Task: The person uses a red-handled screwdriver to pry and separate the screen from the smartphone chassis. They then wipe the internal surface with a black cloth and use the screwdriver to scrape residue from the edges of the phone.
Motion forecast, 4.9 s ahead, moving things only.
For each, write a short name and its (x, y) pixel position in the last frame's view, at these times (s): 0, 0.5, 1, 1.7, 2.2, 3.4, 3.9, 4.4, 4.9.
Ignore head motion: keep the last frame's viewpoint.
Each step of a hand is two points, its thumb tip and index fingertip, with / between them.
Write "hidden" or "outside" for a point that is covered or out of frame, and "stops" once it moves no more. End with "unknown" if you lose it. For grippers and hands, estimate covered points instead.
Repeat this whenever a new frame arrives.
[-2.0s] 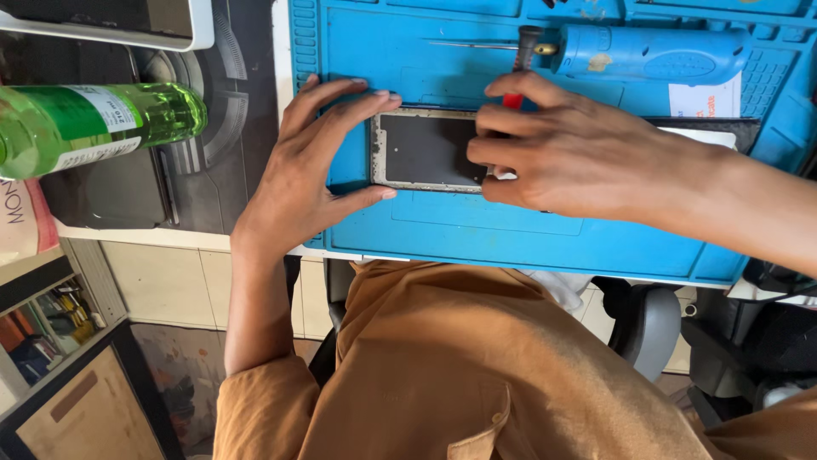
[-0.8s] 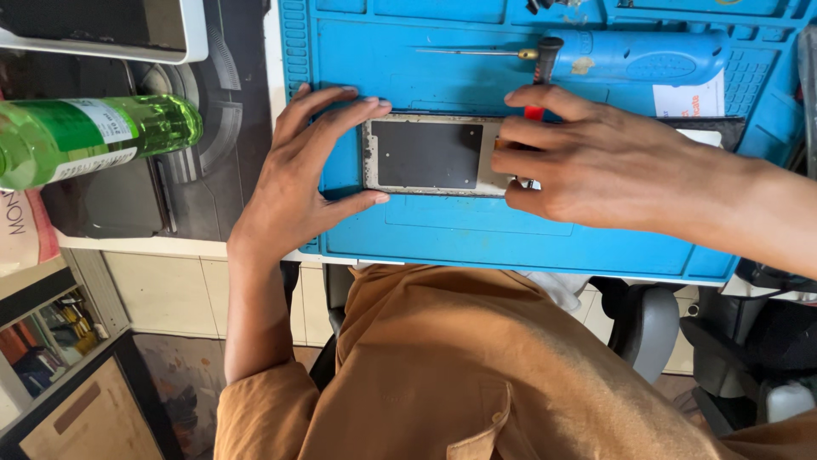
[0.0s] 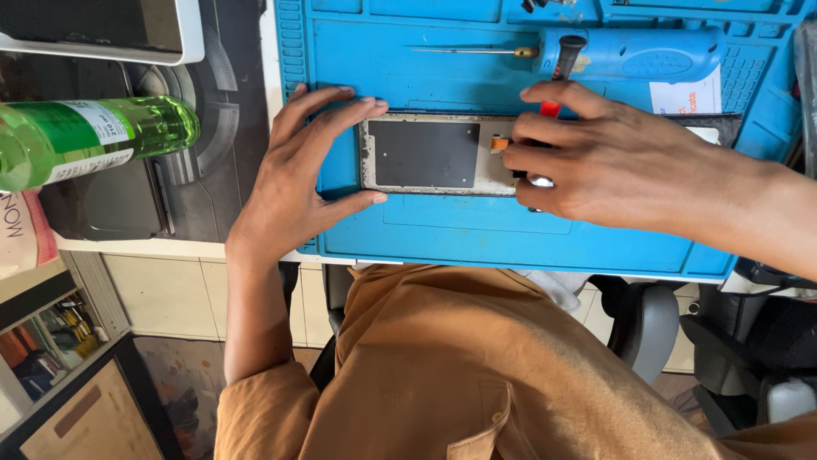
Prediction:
red-handled screwdriver: (549, 109) (553, 109) (555, 111) (548, 116) (573, 114) (582, 115) (577, 123) (586, 122) (588, 119)
right hand: (576, 181)/(540, 185) (578, 183)/(543, 186) (569, 184)/(541, 182) (552, 190)/(523, 189) (572, 188)/(532, 185) (571, 184)/(525, 177) (557, 187)/(519, 176) (570, 191)/(533, 184) (568, 188)/(533, 182)

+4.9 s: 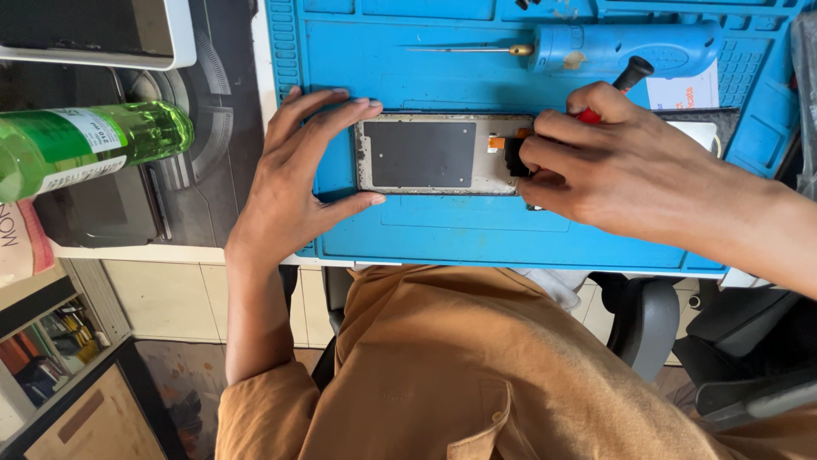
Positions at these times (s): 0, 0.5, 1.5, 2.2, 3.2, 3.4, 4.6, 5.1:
red-handled screwdriver: (587, 116) (582, 119) (567, 118) (578, 124) (568, 129) (585, 132) hidden outside
left hand: (381, 201)/(366, 106) (383, 202)/(368, 107) (381, 201)/(366, 105) (382, 200)/(366, 103) (382, 200)/(368, 105) (380, 202)/(370, 108) (303, 144)/(263, 93) (347, 144)/(334, 108)
right hand: (568, 186)/(532, 180) (567, 190)/(534, 183) (559, 187)/(532, 183) (566, 191)/(535, 183) (565, 191)/(537, 187) (564, 195)/(527, 187) outside unknown

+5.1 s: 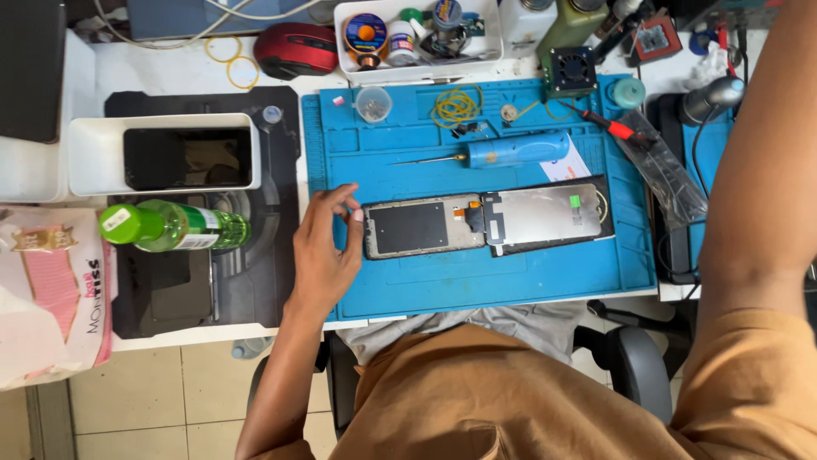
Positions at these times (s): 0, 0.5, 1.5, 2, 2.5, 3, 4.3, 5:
small black cleaning brush: hidden hidden hidden hidden (511, 197) (486, 197) (515, 192) (498, 196)
left hand: (358, 212)/(354, 186) (368, 210)/(365, 185) (402, 264)/(384, 190) (399, 269)/(386, 191) (398, 268)/(383, 192) (398, 266)/(380, 188) stops

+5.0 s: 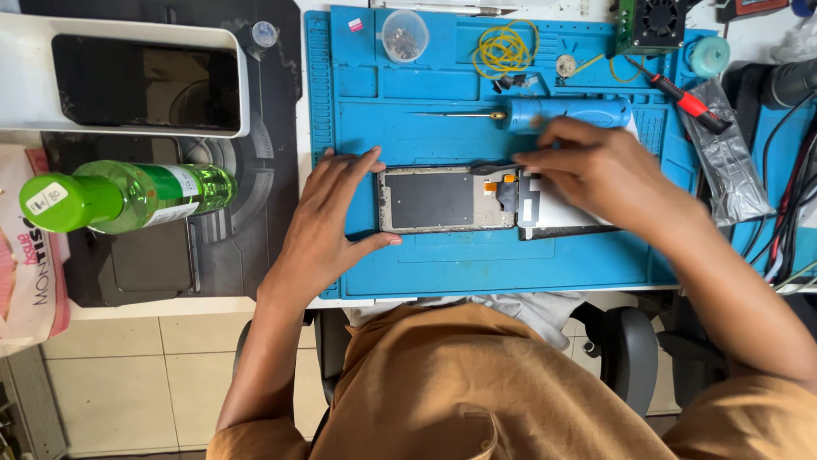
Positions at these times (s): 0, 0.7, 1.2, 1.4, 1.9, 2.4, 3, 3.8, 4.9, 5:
small black cleaning brush: (523, 164) (520, 165) (497, 166) (507, 166) (472, 167) (448, 169) (509, 99) hidden (456, 168) (444, 169)
left hand: (400, 243)/(376, 147) (401, 241)/(377, 145) (399, 241)/(375, 142) (400, 241)/(373, 143) (400, 241)/(372, 143) (399, 242)/(372, 144) (402, 244)/(370, 139) (399, 244)/(363, 133) stops
right hand: (544, 173)/(517, 159) (541, 178)/(508, 159) (523, 174)/(486, 164) (524, 173)/(485, 163) (513, 184)/(463, 166) (492, 186)/(441, 162) (535, 139)/(514, 115) (630, 87)/(588, 68) (503, 183)/(442, 165) (496, 183)/(434, 168)

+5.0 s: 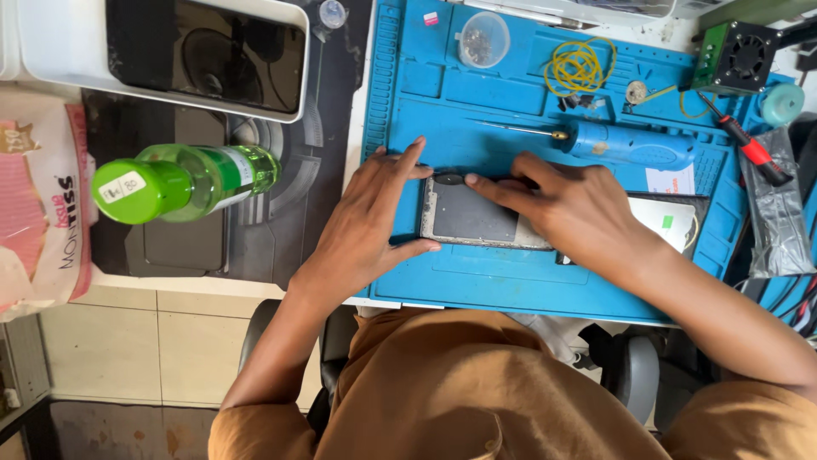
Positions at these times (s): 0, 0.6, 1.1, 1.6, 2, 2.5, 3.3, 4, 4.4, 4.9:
small black cleaning brush: (492, 183) (540, 183) (549, 177) (498, 171) (479, 161) (475, 177) (476, 171) (470, 168) (465, 150) (473, 141)
left hand: (438, 252)/(417, 139) (437, 253)/(417, 140) (437, 252)/(418, 138) (435, 254)/(415, 139) (440, 249)/(403, 130) (439, 248)/(395, 123) (438, 249)/(391, 123) (435, 248)/(374, 122) stops
right hand: (543, 204)/(483, 181) (581, 200)/(521, 184) (586, 194)/(528, 180) (543, 190)/(482, 173) (522, 177)/(460, 170) (506, 180)/(453, 181) (504, 185)/(453, 180) (497, 178)/(451, 180) (484, 163)/(445, 174) (489, 165)/(452, 169)

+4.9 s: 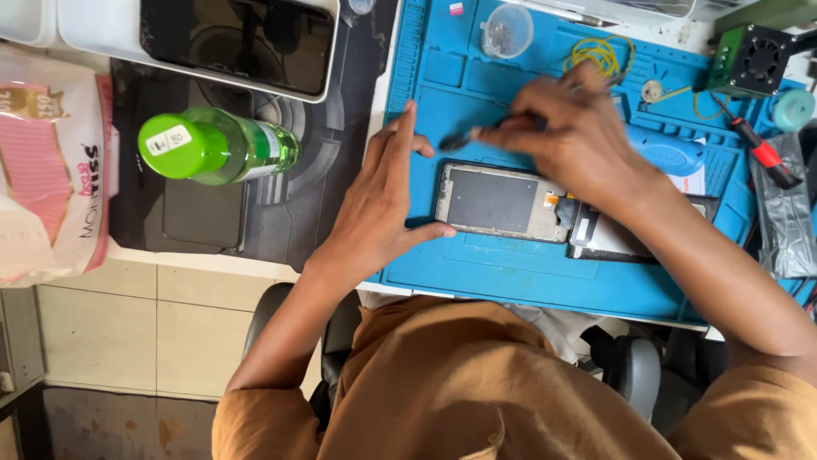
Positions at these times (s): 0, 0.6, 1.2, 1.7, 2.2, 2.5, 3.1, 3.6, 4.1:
small black cleaning brush: (495, 129) (502, 146) (501, 162) (524, 166) (537, 170) (603, 171) (557, 173) (619, 147) (685, 120)
left hand: (454, 236)/(406, 102) (453, 235)/(405, 103) (453, 235)/(408, 103) (450, 237)/(413, 105) (451, 235)/(419, 106) (453, 234)/(422, 107) stops
right hand: (509, 155)/(473, 156) (515, 159)/(485, 154) (515, 163)/(480, 156) (542, 171)/(512, 161) (579, 177)/(534, 167) (652, 181)/(604, 171) (592, 188)/(555, 161) outside (707, 146)/(688, 139)

